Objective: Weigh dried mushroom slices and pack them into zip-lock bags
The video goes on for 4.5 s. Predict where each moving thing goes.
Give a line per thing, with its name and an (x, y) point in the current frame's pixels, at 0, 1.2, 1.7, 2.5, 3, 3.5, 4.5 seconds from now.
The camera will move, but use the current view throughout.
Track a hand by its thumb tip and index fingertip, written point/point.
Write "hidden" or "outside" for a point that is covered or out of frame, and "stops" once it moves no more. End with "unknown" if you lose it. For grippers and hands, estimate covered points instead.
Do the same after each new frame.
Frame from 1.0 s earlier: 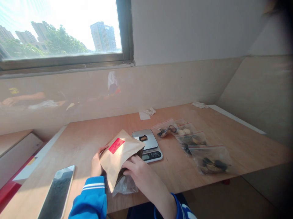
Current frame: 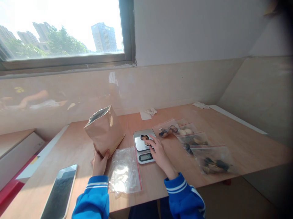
brown paper pouch with red label: (105, 132) (122, 154) (125, 158) (119, 152) (116, 144) (111, 139) (111, 140)
small bunch of dried mushroom slices: hidden hidden hidden hidden (139, 140) (150, 133) (149, 134)
left hand: (108, 151)/(98, 144) (106, 156)/(107, 149) (109, 156)/(107, 150) (102, 157)/(104, 151) (106, 155)/(104, 150) stops
right hand: (152, 146)/(144, 141) (137, 164)/(130, 167) unknown

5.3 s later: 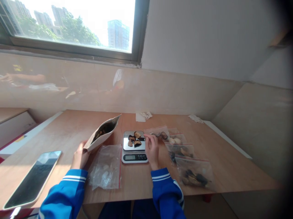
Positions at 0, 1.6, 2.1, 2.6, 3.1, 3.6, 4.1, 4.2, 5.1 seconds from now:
brown paper pouch with red label: (102, 134) (105, 148) (107, 154) (107, 153) stops
small bunch of dried mushroom slices: hidden hidden hidden hidden hidden (139, 148) (144, 144) stops
right hand: (148, 139)/(143, 137) (102, 155)/(97, 149) unknown

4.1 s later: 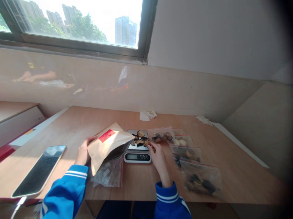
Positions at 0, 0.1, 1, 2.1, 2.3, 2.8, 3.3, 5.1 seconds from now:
small bunch of dried mushroom slices: (147, 144) (146, 143) (147, 144) (154, 147) (146, 147) (139, 146) stops
right hand: (149, 145)/(148, 143) (149, 144)/(148, 142) (149, 150)/(146, 144) (153, 151)/(157, 143) (146, 151)/(147, 146) (142, 154)/(134, 146) (141, 153)/(135, 146) (103, 155)/(99, 149)

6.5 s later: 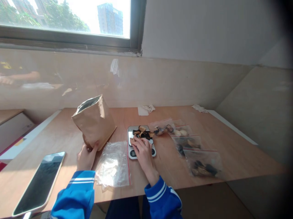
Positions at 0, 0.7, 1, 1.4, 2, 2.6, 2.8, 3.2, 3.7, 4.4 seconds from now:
clear zip-lock bag: (114, 165) (114, 165) (114, 165) (114, 165) (112, 164) (115, 166) (119, 163) (123, 153) (122, 142) (119, 142)
left hand: (97, 143)/(93, 147) (96, 144)/(84, 138) (95, 144)/(80, 141) (114, 161)/(116, 153) (124, 169)/(126, 156) (122, 168)/(123, 155) (123, 168)/(125, 159) (108, 154)/(109, 148) (110, 145)/(110, 143) (107, 145)/(107, 141)
right hand: (134, 145)/(131, 143) (133, 168)/(125, 169) (129, 174)/(123, 175) (131, 175)/(124, 177) (134, 169)/(127, 174) (125, 164)/(124, 164) (124, 164)/(126, 166) (140, 153)/(139, 156) (151, 135)/(153, 131) (151, 136)/(155, 131)

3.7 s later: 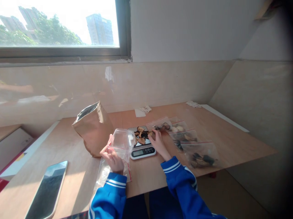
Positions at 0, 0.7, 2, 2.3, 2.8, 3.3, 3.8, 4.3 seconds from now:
small bunch of dried mushroom slices: (141, 141) (141, 141) (144, 138) (145, 138) (144, 139) (148, 139) stops
right hand: (150, 135)/(152, 130) (150, 135)/(154, 131) (142, 139)/(145, 133) (144, 139)/(147, 134) (143, 142)/(147, 133) (146, 139)/(147, 132) (148, 137)/(145, 133) (148, 138)/(144, 134)

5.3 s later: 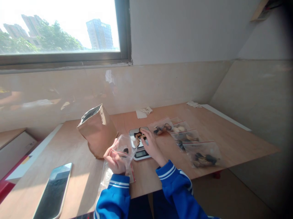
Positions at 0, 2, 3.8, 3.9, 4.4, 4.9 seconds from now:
right hand: (143, 138)/(140, 131) (131, 138)/(130, 136) (138, 135)/(138, 130) (138, 136)/(143, 128) (140, 138)/(141, 134) (141, 139)/(140, 134)

